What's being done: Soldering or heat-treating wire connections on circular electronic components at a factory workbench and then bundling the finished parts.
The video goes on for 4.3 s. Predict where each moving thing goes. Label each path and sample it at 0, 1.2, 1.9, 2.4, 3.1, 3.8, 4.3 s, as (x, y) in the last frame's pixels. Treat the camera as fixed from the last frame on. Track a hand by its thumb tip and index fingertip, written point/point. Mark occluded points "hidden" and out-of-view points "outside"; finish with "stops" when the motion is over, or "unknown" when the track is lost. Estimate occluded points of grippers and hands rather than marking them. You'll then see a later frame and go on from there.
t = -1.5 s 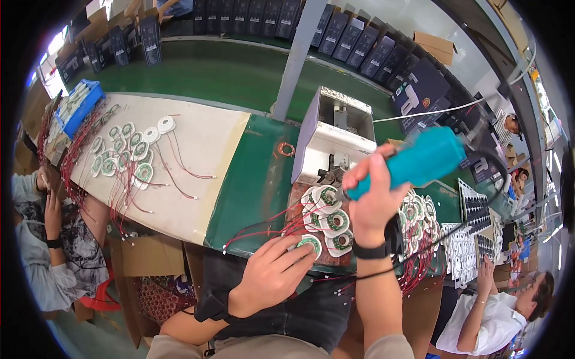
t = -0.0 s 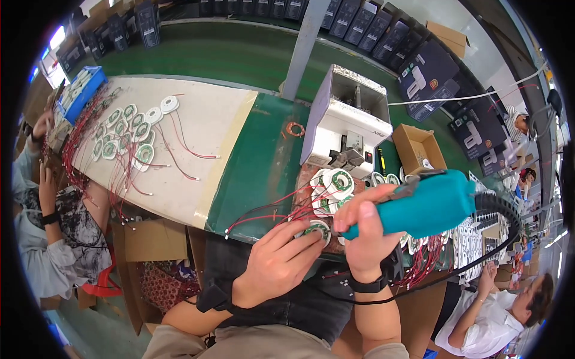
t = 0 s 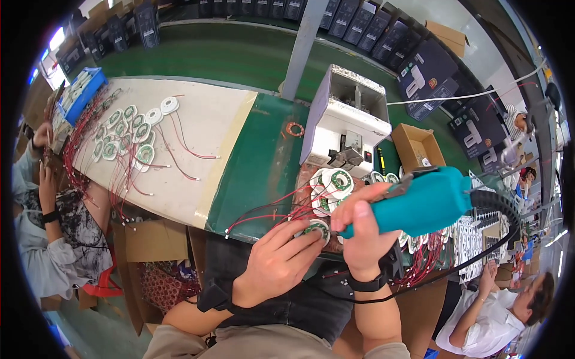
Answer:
teal electric screwdriver: (415, 205) (356, 183) (290, 174) stops
small bunch of white discs with red wires: (330, 191) (342, 216) (334, 191) (327, 171) hidden hidden hidden
left hand: (313, 253)/(320, 242) (320, 209)/(337, 193) (317, 206)/(318, 182) (317, 201)/(321, 183) (279, 187)/(288, 178) (351, 228)/(363, 217) (332, 204)/(340, 188)
right hand: (357, 201)/(361, 188) (336, 220)/(342, 204) (324, 166)/(325, 170) (332, 167)/(333, 179) (297, 185)/(290, 176) (305, 139)/(311, 140) (329, 163)/(334, 165)

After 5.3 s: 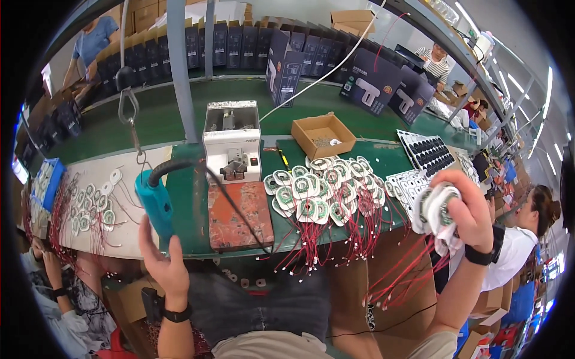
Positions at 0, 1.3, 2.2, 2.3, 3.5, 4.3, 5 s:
teal electric screwdriver: (155, 205) (204, 173) stops
small bunch of white discs with red wires: (436, 218) (395, 191) (392, 189) (391, 189) hidden hidden hidden
left hand: (170, 242)/(145, 224) (312, 245)/(285, 228) (308, 258)/(290, 245) (308, 259)/(292, 247) (338, 232)/(348, 238) (341, 231)/(355, 234) (342, 238)/(349, 242)
right hand: (443, 198)/(432, 180) (394, 200)/(403, 198) (391, 207)/(391, 204) (391, 208)/(390, 205) (376, 219)/(380, 207) (367, 230)/(371, 220) (359, 227)/(361, 220)

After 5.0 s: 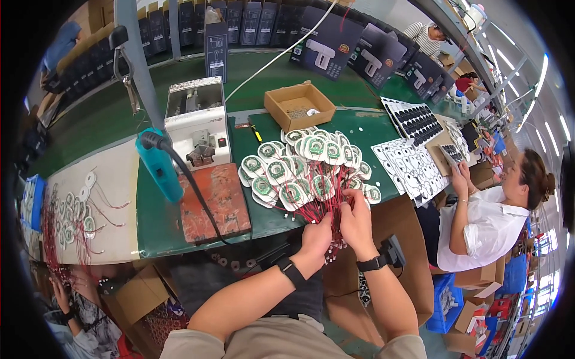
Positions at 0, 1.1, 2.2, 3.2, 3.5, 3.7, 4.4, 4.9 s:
large bunch of white discs with red wires: (310, 175) (302, 170) (306, 164) (304, 172) (344, 161) (397, 200) (282, 332) (315, 303)
left hand: (327, 215)/(335, 219) (343, 210)/(338, 214) (311, 184)/(314, 184) (337, 208)/(341, 217) (344, 232)/(349, 218) (265, 272)/(286, 258) (333, 337)/(353, 279) (333, 297)/(333, 268)
right hand: (344, 203)/(346, 195) (327, 192)/(338, 171) (321, 179)/(321, 166) (328, 195)/(330, 174) (367, 140)/(368, 136) (427, 182)/(425, 171) (339, 322)/(332, 313) (331, 299)/(321, 294)

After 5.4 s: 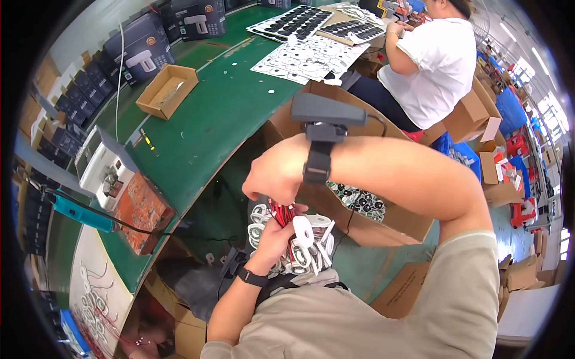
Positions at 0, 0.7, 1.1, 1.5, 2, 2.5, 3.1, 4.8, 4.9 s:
large bunch of white discs with red wires: (289, 235) (278, 229) (277, 232) (280, 235) (273, 237) (275, 239) (272, 235) (278, 239) (279, 239)
left hand: (299, 222)/(302, 212) (283, 224)/(286, 223) (280, 230)/(280, 227) (277, 236)/(277, 232) (278, 243)/(276, 239) (281, 247)/(280, 244) (288, 236)/(297, 231) (303, 244)/(300, 219) (303, 245)/(300, 217)
right hand: (284, 193)/(265, 188) (309, 260)/(313, 233) (328, 258)/(317, 246) (312, 246)/(311, 240) (292, 239)/(289, 232) (294, 242)/(290, 238) (285, 225)/(286, 215) (300, 246)/(291, 241) (301, 246)/(291, 241)

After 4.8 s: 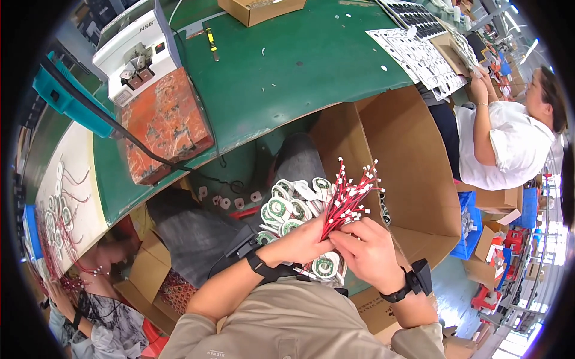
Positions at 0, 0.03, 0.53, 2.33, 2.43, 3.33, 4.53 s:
large bunch of white discs with red wires: (316, 224) (316, 224) (318, 225) (294, 258) (310, 251) (316, 234) (321, 246)
left hand: (337, 241)/(347, 212) (337, 241)/(347, 211) (338, 246)/(351, 212) (292, 246)/(302, 244) (315, 262)/(328, 234) (321, 227)/(336, 234) (369, 246)/(381, 216)
right hand: (339, 244)/(334, 236) (339, 244)/(334, 236) (338, 242)/(337, 236) (333, 255)/(333, 246) (340, 242)/(345, 233) (333, 212)/(327, 202) (323, 276)/(312, 274)

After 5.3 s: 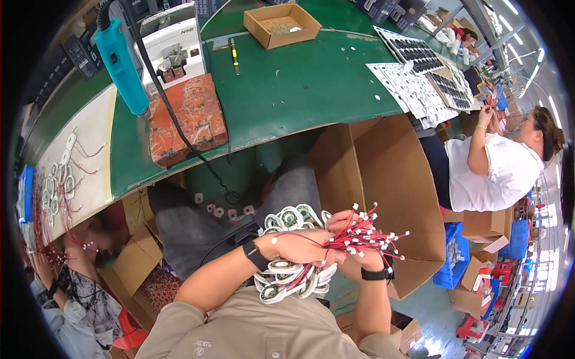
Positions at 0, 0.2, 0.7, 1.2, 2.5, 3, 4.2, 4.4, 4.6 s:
large bunch of white discs with red wires: (310, 250) (306, 256) (303, 250) (294, 249) (342, 223) (436, 298) (306, 228) (303, 227) (301, 230)
left hand: (344, 259)/(334, 265) (343, 273)/(339, 276) (339, 261)/(331, 264) (320, 227)/(315, 242) (381, 211)/(364, 209) (489, 279)/(438, 313) (318, 215)/(320, 234) stops
right hand: (337, 237)/(333, 225) (334, 251)/(326, 248) (328, 239)/(321, 231) (321, 239)/(321, 238) (255, 213)/(245, 201) (462, 184)/(487, 199) (326, 268)/(319, 257) (321, 257)/(316, 249) (323, 248)/(316, 240)

